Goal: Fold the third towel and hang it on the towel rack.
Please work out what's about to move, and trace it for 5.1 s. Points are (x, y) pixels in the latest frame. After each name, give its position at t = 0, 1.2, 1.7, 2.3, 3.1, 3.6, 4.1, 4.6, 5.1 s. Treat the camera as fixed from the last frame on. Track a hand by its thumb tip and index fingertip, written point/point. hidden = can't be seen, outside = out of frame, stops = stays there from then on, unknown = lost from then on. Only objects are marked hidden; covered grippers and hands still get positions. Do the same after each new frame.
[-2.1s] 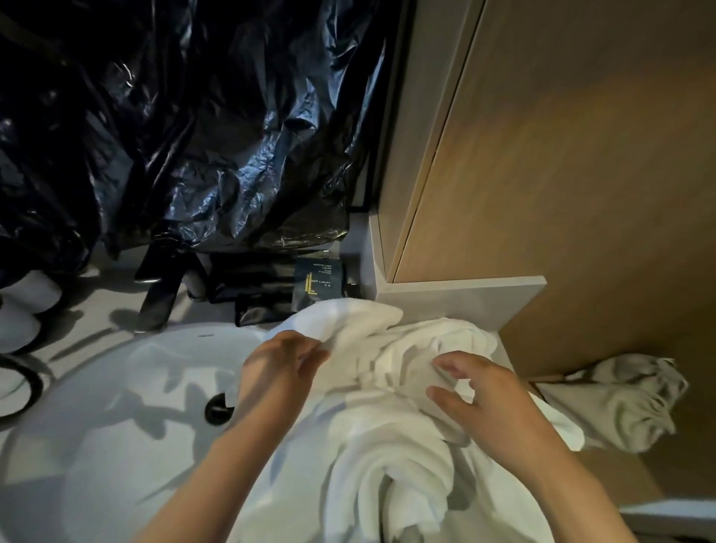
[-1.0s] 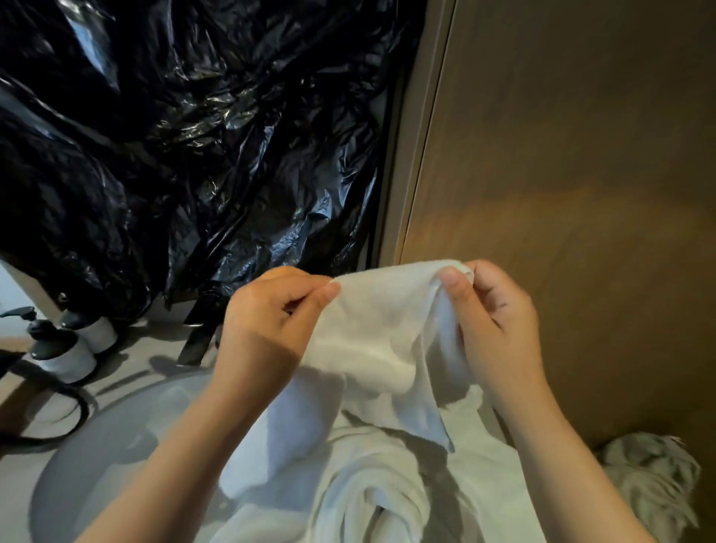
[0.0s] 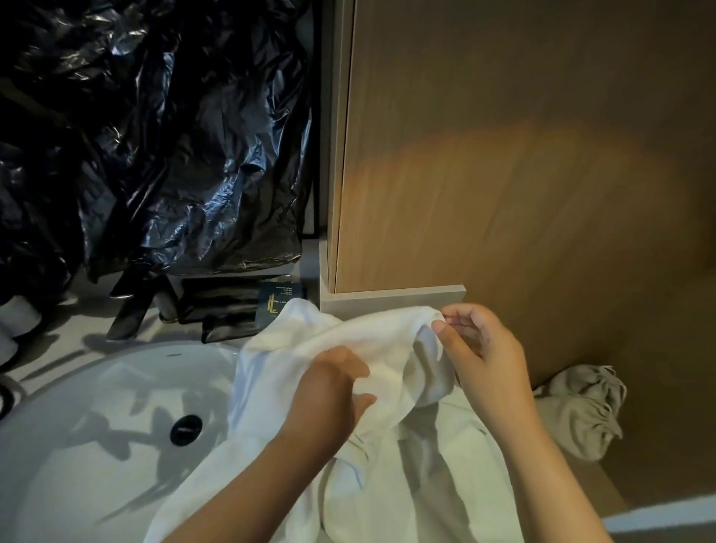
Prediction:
white hand towel: (364, 364) (345, 349) (354, 347) (357, 351) (368, 267) (400, 250) (364, 388) (356, 393) (354, 394)
left hand: (383, 386)/(372, 362) (282, 274)/(284, 282) (351, 340)/(326, 326) (381, 430)/(369, 424) (240, 172)/(264, 195) (241, 22)/(280, 58) (310, 308)/(315, 317) (309, 322)/(312, 311) (312, 321)/(312, 325)
right hand: (440, 320)/(439, 315) (419, 339)/(424, 354) (429, 325)/(423, 336) (449, 377)/(447, 382) (520, 173)/(501, 185) outside (437, 318)/(419, 312) (414, 346)/(404, 320) (412, 318)/(411, 336)

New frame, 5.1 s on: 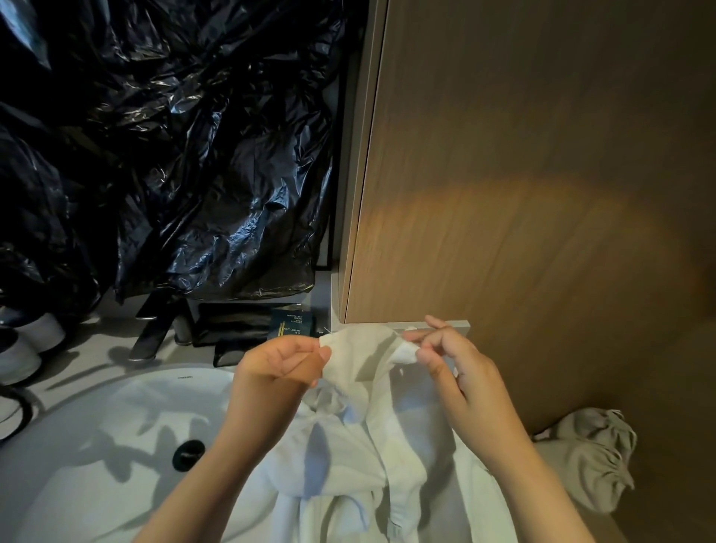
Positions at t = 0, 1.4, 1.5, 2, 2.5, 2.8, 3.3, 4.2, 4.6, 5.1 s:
white hand towel: (364, 420) (367, 435) (368, 436) (372, 437) (372, 440) (381, 438) (377, 399) (401, 282) (402, 255) (399, 241)
left hand: (326, 349)/(327, 353) (358, 362)/(366, 367) (358, 362)/(367, 367) (365, 367)/(377, 375) (374, 374)/(381, 371) (370, 369)/(380, 365) (344, 269)/(360, 271) (324, 88)/(335, 90) (288, 61)/(298, 66) (259, 56)/(268, 60)
right hand: (420, 350)/(418, 367) (381, 361)/(385, 362) (384, 361)/(386, 360) (386, 361)/(390, 357) (387, 357)/(388, 362) (385, 354)/(387, 361) (396, 297)/(412, 333) (469, 203)/(497, 241) (514, 167)/(552, 206) (524, 170)/(549, 203)

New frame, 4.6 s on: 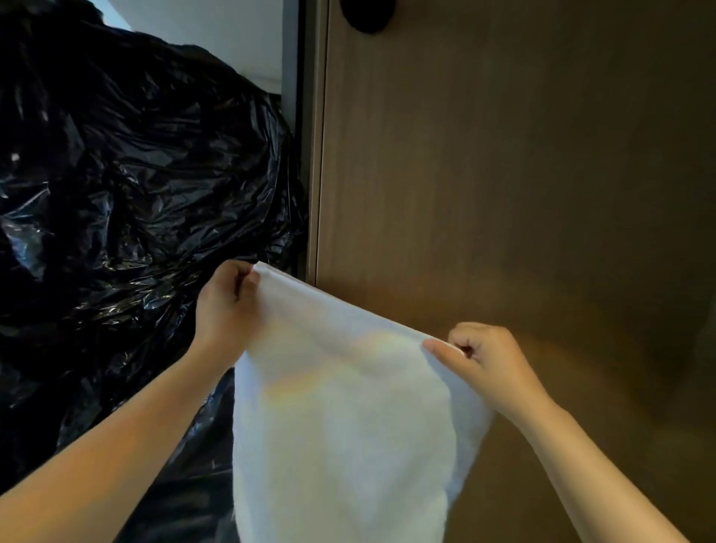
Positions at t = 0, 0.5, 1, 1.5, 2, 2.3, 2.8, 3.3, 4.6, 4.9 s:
white hand towel: (347, 425) (345, 409) (342, 335) (336, 331) (340, 365) (328, 406) (331, 495) (346, 507) (374, 479) (384, 468)
left hand: (247, 270)/(255, 273) (225, 265)/(232, 265) (193, 214)/(202, 214) (178, 198)/(190, 200) (197, 236)/(211, 246) (236, 271)/(245, 284) (333, 372)/(334, 377) (350, 417)/(343, 406) (289, 446)/(251, 473) (271, 439)/(250, 467)
right hand: (425, 342)/(463, 368) (434, 343)/(462, 363) (469, 243)/(463, 233) (476, 220)/(477, 236) (468, 292)/(483, 299) (422, 329)/(432, 325) (349, 370)/(343, 390) (367, 379)/(360, 400) (453, 305)/(442, 320) (474, 301)/(462, 313)

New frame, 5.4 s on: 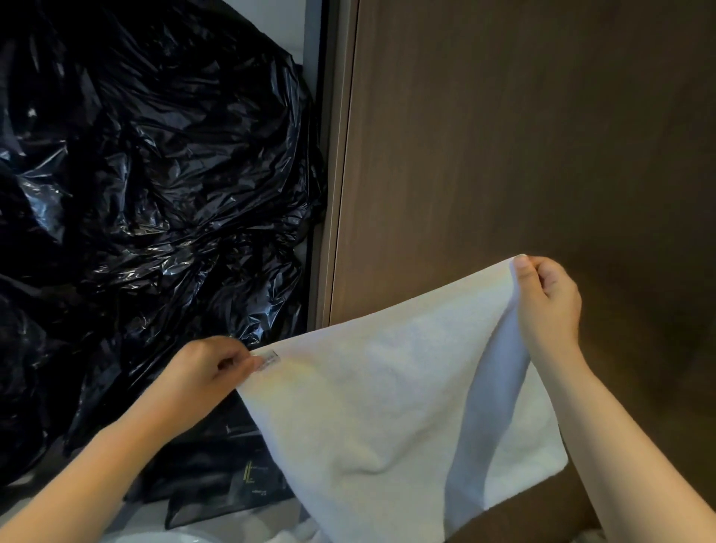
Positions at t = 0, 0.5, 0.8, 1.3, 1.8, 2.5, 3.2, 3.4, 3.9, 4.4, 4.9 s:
white hand towel: (408, 409) (381, 351) (383, 352) (361, 369) (353, 443) (342, 501) (365, 500) (376, 488) (402, 451) (414, 386) (376, 371)
left hand: (259, 362)/(242, 382) (235, 241)/(232, 260) (229, 246)/(236, 242) (225, 252)/(232, 261) (282, 329)/(276, 332) (363, 423)/(355, 399) (368, 453)/(361, 458) (346, 463)/(338, 471) (289, 457)/(266, 482) (248, 334)/(245, 338) (224, 244)/(234, 238)
right hand: (520, 256)/(508, 265) (542, 227)/(525, 239) (537, 230)/(521, 241) (513, 258)/(498, 276) (479, 354)/(475, 357) (386, 410)/(374, 421) (416, 376)/(398, 383) (439, 344)/(426, 352) (490, 294)/(476, 300) (537, 256)/(519, 262) (540, 246)/(524, 249)

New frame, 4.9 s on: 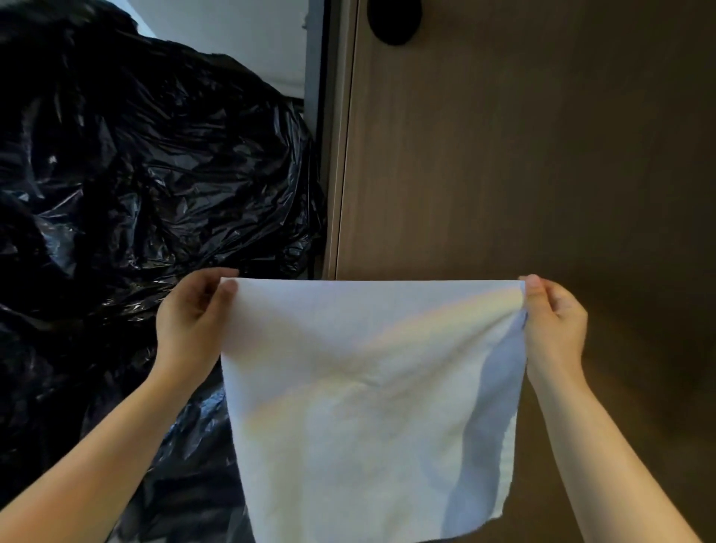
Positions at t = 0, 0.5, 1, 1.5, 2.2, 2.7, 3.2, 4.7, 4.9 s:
white hand towel: (375, 403) (368, 414) (362, 406) (377, 419) (365, 490) (349, 533) outside outside outside
left hand: (226, 278)/(236, 272) (220, 286)/(228, 279) (229, 290)/(236, 291) (225, 281)/(235, 280) (290, 371)/(294, 367) (324, 428)/(322, 420) (334, 448)/(335, 432) (339, 464)/(339, 434) (341, 472)/(337, 433)
right hand: (533, 275)/(518, 277) (517, 288)/(510, 285) (507, 304)/(503, 302) (531, 300)/(528, 294) (461, 378)/(461, 368) (393, 436)/(379, 412) (366, 461)/(350, 429) (355, 445)/(363, 450) (355, 444)/(359, 447)

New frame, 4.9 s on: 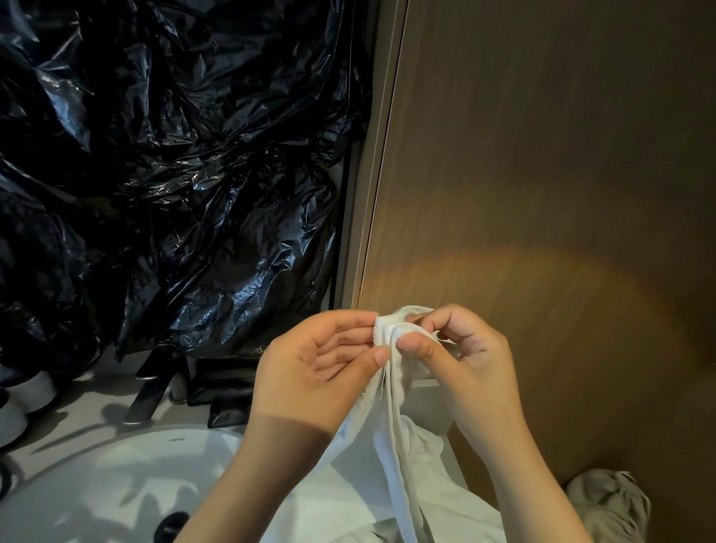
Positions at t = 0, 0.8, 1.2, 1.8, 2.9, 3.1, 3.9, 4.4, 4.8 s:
white hand towel: (375, 437) (370, 432) (342, 406) (389, 277) (393, 340) (416, 333) (442, 334) (432, 349) (395, 376)
left hand: (389, 356)/(385, 320) (387, 353)/(377, 313) (358, 268)/(352, 235) (325, 136)/(320, 100) (400, 220)/(388, 202) (391, 287)/(384, 270) (353, 359)/(338, 381) (320, 365)/(319, 378) (304, 339)/(276, 358)
right hand: (405, 332)/(406, 336) (404, 332)/(398, 335) (418, 334)/(409, 335) (487, 154)/(487, 115) (441, 158)/(439, 174) (475, 146)/(468, 162) (521, 152)/(513, 172) (533, 186)/(526, 203) (542, 244)/(536, 257)

